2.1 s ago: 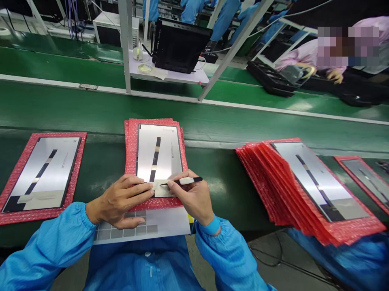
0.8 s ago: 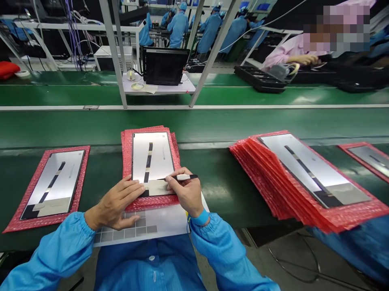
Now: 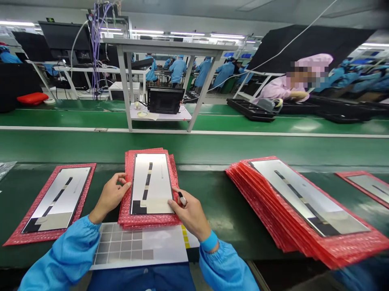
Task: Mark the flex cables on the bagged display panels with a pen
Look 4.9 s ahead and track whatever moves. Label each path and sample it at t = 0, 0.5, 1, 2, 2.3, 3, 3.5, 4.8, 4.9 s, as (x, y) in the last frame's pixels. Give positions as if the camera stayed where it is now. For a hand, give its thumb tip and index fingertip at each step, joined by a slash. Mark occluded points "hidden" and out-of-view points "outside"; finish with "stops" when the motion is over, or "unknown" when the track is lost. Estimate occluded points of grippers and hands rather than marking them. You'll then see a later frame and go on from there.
black pen-like tool with white grip: (182, 198) (180, 197) (179, 199) (220, 208) (221, 210) (216, 214) (225, 226) (205, 234) (206, 233)
display panel on red bubble bag: (150, 184) (149, 184) (148, 184) (80, 192) (59, 199) stops
left hand: (131, 182)/(127, 177) (133, 180)/(129, 176) (130, 179)/(129, 183) (69, 189)/(71, 184) (44, 199)/(47, 192) unknown
right hand: (172, 199)/(172, 189) (170, 198)/(167, 187) (170, 198)/(169, 185) (204, 201)/(207, 194) (206, 206)/(206, 202) (201, 210)/(202, 207) (218, 212)/(207, 216) (191, 228)/(191, 228) (192, 228)/(191, 229)

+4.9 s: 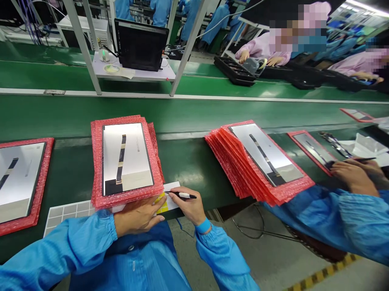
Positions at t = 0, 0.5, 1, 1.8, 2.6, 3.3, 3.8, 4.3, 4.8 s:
black pen-like tool with white grip: (183, 195) (183, 195) (183, 195) (183, 197) (202, 195) (151, 176) (144, 175) stops
small yellow tape piece: hidden hidden hidden hidden (173, 193) (122, 183) (118, 180) stops
left hand: (162, 218)/(167, 197) (162, 218)/(167, 198) (162, 219)/(167, 199) (162, 219)/(167, 199) (164, 220)/(169, 203) (105, 202)/(113, 190) stops
right hand: (170, 193)/(170, 193) (170, 193)/(170, 194) (171, 193)/(171, 193) (171, 194)/(171, 195) (185, 192)/(186, 193) (134, 176)/(137, 179) (128, 175)/(131, 178) stops

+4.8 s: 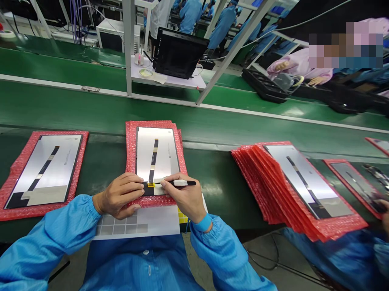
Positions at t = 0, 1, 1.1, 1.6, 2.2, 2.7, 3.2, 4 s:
black pen-like tool with white grip: (178, 183) (184, 184) (183, 182) (183, 182) (184, 182) (190, 193) (178, 220) (172, 225)
left hand: (138, 205)/(147, 194) (145, 220)/(157, 192) (145, 219)/(158, 191) (138, 216)/(155, 194) (140, 217)/(155, 190) (138, 221)/(149, 189) (130, 247)/(143, 233) (141, 251)/(157, 229)
right hand: (162, 180)/(163, 184) (167, 176)/(169, 182) (167, 176)/(169, 182) (167, 176)/(169, 182) (167, 176)/(169, 182) (172, 187)/(174, 185) (163, 220)/(164, 217) (159, 223)/(159, 223)

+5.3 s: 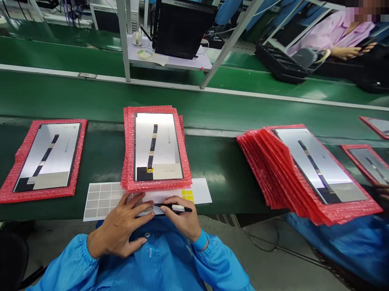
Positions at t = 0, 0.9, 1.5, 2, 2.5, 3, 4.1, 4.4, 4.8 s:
black pen-like tool with white grip: (176, 208) (172, 210) (200, 199) (185, 168) (180, 165) stops
small grey tape square: hidden (154, 210) (164, 200) (154, 171) (150, 170) stops
left hand: (140, 236)/(156, 214) (140, 237)/(156, 214) (137, 231)/(152, 217) (140, 186)/(148, 180) (137, 187)/(145, 179) (136, 187)/(145, 179) (139, 192)/(150, 178) (141, 192)/(150, 177) (143, 197)/(154, 174)
right hand: (161, 206)/(162, 206) (158, 210)/(160, 209) (181, 199)/(183, 197) (168, 167)/(174, 169) (163, 165)/(169, 168) stops

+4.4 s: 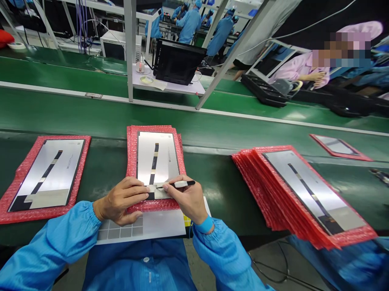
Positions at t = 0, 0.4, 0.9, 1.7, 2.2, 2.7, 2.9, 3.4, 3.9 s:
black pen-like tool with white grip: (179, 184) (180, 183) (187, 182) (188, 183) (208, 180) (184, 193) (181, 192) (181, 192) (198, 194)
display panel on red bubble bag: (157, 166) (157, 166) (157, 166) (157, 166) (159, 167) (156, 167) (157, 166) (156, 166) (143, 164)
small grey tape square: (151, 188) (151, 188) (151, 188) (151, 188) (151, 188) (151, 188) (151, 188) (151, 188) (130, 183)
left hand: (141, 212)/(152, 196) (143, 218)/(155, 193) (145, 220)/(158, 194) (140, 219)/(151, 192) (134, 173)/(133, 165) (138, 161)/(130, 168) (138, 161)/(131, 167) (141, 161)/(131, 166) (130, 160)/(126, 150)
right hand: (164, 184)/(169, 187) (165, 182)/(171, 185) (170, 178)/(175, 183) (171, 180)/(177, 182) (194, 176)/(188, 181) (172, 193)/(176, 176) (173, 191)/(175, 174) (172, 190)/(176, 173) (188, 189)/(188, 173)

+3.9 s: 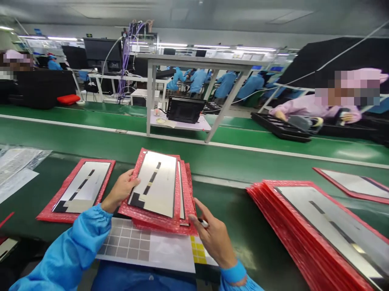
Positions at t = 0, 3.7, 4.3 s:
black pen-like tool with white grip: (203, 221) hidden (253, 257)
display panel on red bubble bag: (154, 185) (90, 179) (90, 179)
left hand: (143, 179)/(141, 172) (150, 271)/(150, 267) (182, 284)/(198, 271)

